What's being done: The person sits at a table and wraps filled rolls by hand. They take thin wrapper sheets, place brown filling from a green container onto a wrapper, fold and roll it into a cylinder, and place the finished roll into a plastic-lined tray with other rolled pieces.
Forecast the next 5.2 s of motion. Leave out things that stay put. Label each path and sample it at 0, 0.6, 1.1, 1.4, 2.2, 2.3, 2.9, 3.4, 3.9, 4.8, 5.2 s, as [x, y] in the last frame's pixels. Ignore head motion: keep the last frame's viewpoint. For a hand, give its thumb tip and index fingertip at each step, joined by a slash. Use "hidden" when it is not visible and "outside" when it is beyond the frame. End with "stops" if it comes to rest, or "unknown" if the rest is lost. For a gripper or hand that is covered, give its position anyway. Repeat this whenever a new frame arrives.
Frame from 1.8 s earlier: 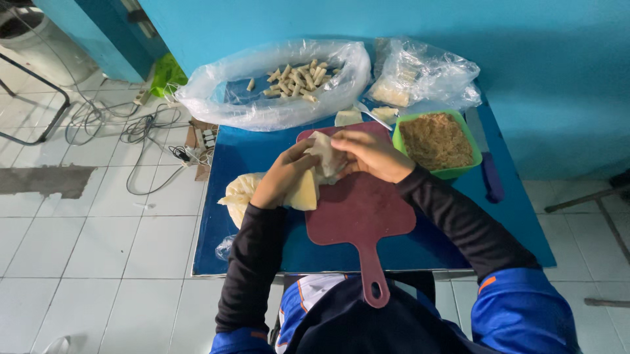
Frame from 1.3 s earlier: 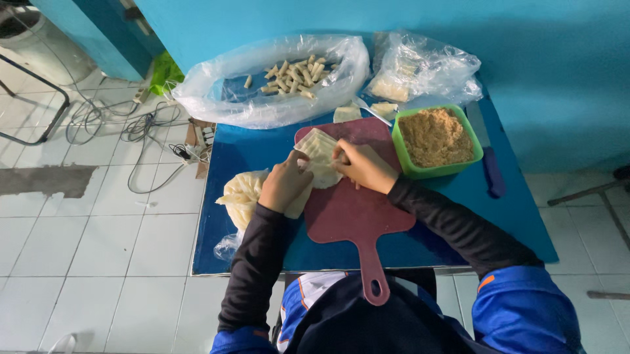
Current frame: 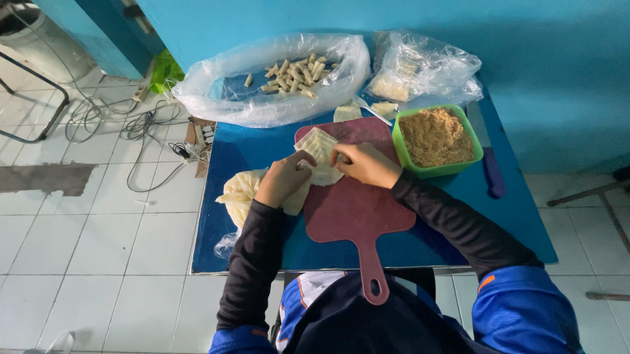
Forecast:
stack of pale yellow wrappers: [296, 200] [297, 200] [290, 201] [315, 168] [320, 142] [322, 140] [323, 139] [324, 138] [320, 154] [308, 184] [298, 190]
left hand: [307, 170]/[312, 161] [309, 171]/[313, 163] [305, 159]/[304, 158] [307, 142]/[314, 131] [315, 145]/[317, 140] [314, 145]/[318, 140] [324, 158]/[325, 137] [325, 157]/[325, 138] [309, 146]/[319, 139] [315, 144]/[331, 148] [314, 158]/[321, 142]
right hand: [338, 167]/[336, 161] [339, 166]/[337, 160] [335, 167]/[335, 159] [321, 171]/[316, 156] [327, 166]/[326, 154] [329, 163]/[329, 152] [331, 157]/[331, 148] [335, 143]/[333, 141] [352, 121]/[346, 123] [341, 137]/[336, 137] [344, 143]/[339, 146]

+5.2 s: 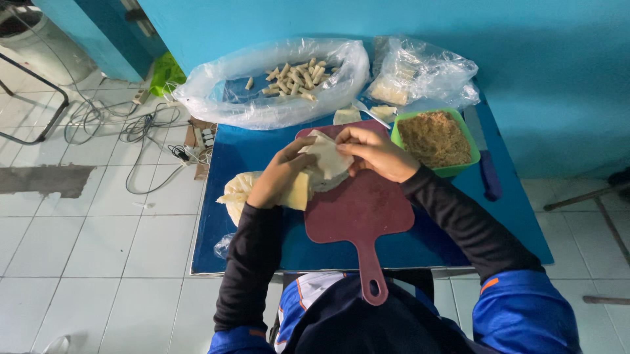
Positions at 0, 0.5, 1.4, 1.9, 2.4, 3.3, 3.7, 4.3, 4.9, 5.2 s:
stack of pale yellow wrappers: [297, 192] [295, 207] [295, 210] [291, 212] [317, 173] [324, 143] [326, 155] [309, 172] [313, 194] [313, 199]
thin wrapper sheet: [328, 157] [326, 174] [328, 179] [328, 181] [337, 187] stops
thin wrapper sheet: hidden hidden hidden hidden hidden hidden [338, 140] [355, 127] [330, 155] [329, 158]
left hand: [314, 161]/[321, 145] [310, 179]/[311, 161] [312, 186]/[313, 172] [309, 181]/[313, 175] [304, 142]/[317, 138] [319, 158]/[316, 138] [315, 160]/[316, 140] [294, 146]/[315, 143] [305, 144]/[329, 162] [323, 169]/[328, 166]
right hand: [343, 146]/[338, 149] [335, 172]/[339, 166] [336, 178]/[339, 173] [336, 179]/[339, 172] [323, 183]/[319, 162] [337, 166]/[336, 150] [350, 135]/[348, 132] [373, 110]/[367, 110] [341, 150]/[336, 146] [339, 159]/[332, 147]

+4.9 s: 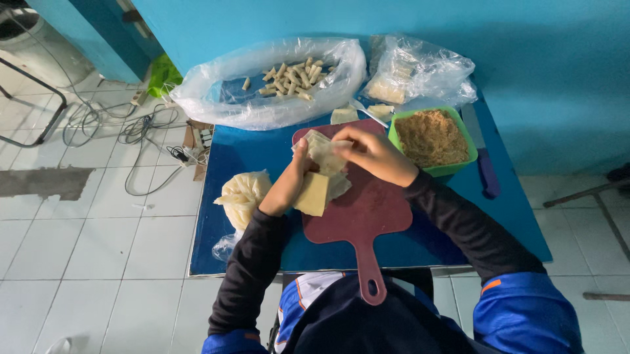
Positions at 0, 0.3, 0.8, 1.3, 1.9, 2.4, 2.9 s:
stack of pale yellow wrappers: [312, 194] [312, 198] [313, 200] [311, 201] [313, 210] [313, 207] [305, 204]
thin wrapper sheet: [328, 154] [327, 157] [330, 157] [334, 154] [351, 159] [352, 171] [336, 172]
left hand: [303, 143]/[328, 161] [321, 169]/[326, 165] [326, 167]/[328, 163] [326, 171]/[320, 146] [333, 183]/[335, 144] [335, 180]/[338, 175] [326, 176]/[326, 174]
right hand: [339, 149]/[334, 145] [337, 158]/[330, 146] [342, 148]/[338, 143] [346, 137]/[341, 139] [356, 139]/[346, 133] [346, 151]/[344, 147] [345, 138]/[335, 140]

